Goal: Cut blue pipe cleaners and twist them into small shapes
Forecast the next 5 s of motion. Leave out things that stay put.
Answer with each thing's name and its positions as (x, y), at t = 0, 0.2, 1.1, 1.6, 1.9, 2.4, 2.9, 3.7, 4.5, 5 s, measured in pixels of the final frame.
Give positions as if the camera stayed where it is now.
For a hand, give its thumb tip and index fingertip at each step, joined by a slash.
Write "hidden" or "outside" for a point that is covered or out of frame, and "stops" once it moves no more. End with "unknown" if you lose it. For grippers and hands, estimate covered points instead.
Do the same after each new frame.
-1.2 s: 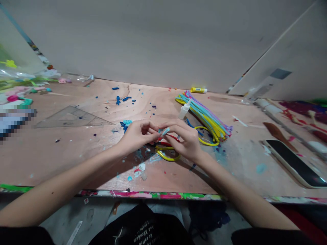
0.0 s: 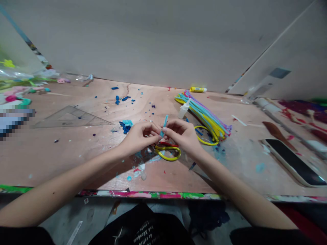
left hand: (163, 139)/(161, 137) (163, 138)/(161, 136) (163, 138)/(159, 138) (167, 139)/(160, 137) (168, 140)/(161, 139) (167, 139)/(164, 138) (169, 140)/(163, 138) (168, 139)/(164, 138) (167, 136)/(161, 131) (164, 138)/(164, 131)
right hand: (161, 130)/(165, 131) (161, 129)/(165, 130) (161, 130)/(163, 133) (162, 126)/(164, 130) (163, 127)/(171, 125) (165, 127)/(172, 123) (166, 125)/(165, 127) (169, 129)/(163, 129) (164, 131)/(160, 134) (164, 135)/(166, 143)

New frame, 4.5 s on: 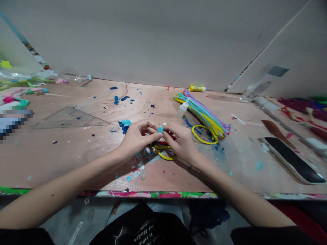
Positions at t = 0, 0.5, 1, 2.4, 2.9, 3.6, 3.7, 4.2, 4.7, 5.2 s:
light blue pipe cleaner piece: (160, 129) (161, 133) (160, 136) (154, 131) (156, 132) (158, 131) (158, 130) (156, 128) (157, 127) (158, 130)
left hand: (166, 136)/(160, 131) (163, 137)/(163, 131) (160, 140)/(159, 131) (159, 128)/(151, 126) (161, 130)/(151, 129) (162, 129)/(151, 129) (162, 128)/(152, 129) (162, 128)/(153, 128) (159, 127)/(150, 126) (161, 129)/(153, 127)
right hand: (163, 131)/(159, 134) (163, 135)/(165, 143) (162, 139)/(167, 147) (162, 136)/(156, 133) (161, 136)/(158, 133) (163, 134)/(160, 133) (164, 134)/(160, 133) (160, 138)/(155, 137) (163, 136)/(156, 135) (160, 137)/(159, 133)

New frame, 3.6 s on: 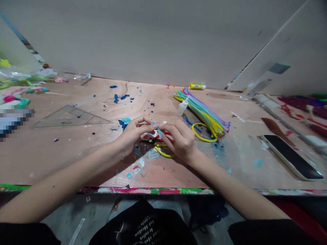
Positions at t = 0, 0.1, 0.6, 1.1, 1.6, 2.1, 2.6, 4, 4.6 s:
left hand: (161, 126)/(151, 127) (161, 125)/(152, 126) (161, 126)/(153, 126) (158, 125)/(150, 123) (161, 126)/(153, 125) (159, 125)/(150, 124) (160, 125)/(154, 124) (160, 126)/(158, 123) (160, 125)/(155, 125)
right hand: (163, 132)/(160, 131) (163, 132)/(159, 130) (160, 135)/(155, 134) (162, 134)/(156, 133) (160, 134)/(158, 130) (164, 129)/(161, 131) (166, 126)/(164, 127) (157, 129)/(160, 128) (155, 130)/(160, 134)

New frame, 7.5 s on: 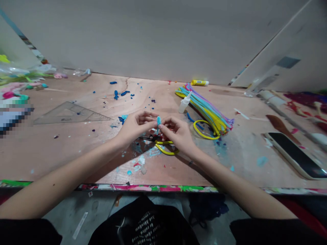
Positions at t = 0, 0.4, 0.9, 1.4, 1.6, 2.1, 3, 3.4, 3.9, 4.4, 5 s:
right hand: (157, 126)/(161, 127) (161, 126)/(159, 124) (162, 130)/(156, 125) (162, 129)/(157, 126) (163, 127)/(157, 125) (162, 125)/(160, 123) (163, 126)/(160, 125) (162, 130)/(158, 127) (159, 123)/(159, 128) (166, 123)/(163, 123) (170, 127)/(163, 127)

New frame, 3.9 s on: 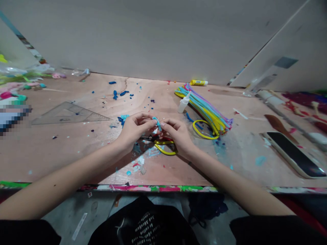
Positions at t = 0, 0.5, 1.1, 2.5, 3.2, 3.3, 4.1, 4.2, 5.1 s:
left hand: (159, 121)/(154, 120) (156, 119)/(156, 116) (160, 119)/(156, 120) (160, 117)/(157, 125) (163, 123)/(156, 128) (162, 122)/(156, 128) (160, 123)/(155, 128) (158, 121)/(154, 126) (161, 123)/(155, 130)
right hand: (159, 123)/(159, 128) (165, 123)/(162, 123) (169, 127)/(163, 127) (169, 124)/(166, 125) (166, 126)/(165, 126) (166, 125)/(165, 126) (162, 126)/(162, 128) (164, 128)/(160, 125) (167, 129)/(160, 129)

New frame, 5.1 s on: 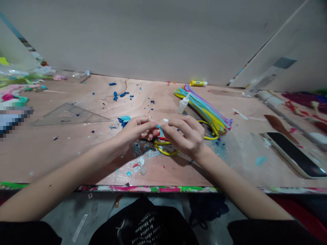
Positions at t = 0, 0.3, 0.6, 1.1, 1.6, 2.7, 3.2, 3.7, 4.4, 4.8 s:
left hand: (160, 124)/(155, 131) (162, 125)/(156, 130) (163, 126)/(157, 130) (164, 126)/(157, 127) (159, 128)/(157, 128) (162, 125)/(159, 127) (160, 130)/(160, 132) (159, 127)/(158, 128) (156, 126)/(156, 127) (160, 126)/(159, 128)
right hand: (166, 130)/(159, 130) (167, 131)/(158, 131) (167, 132)/(159, 133) (164, 126)/(164, 130) (160, 128)/(164, 132) (163, 123)/(162, 125) (160, 125)/(163, 129) stops

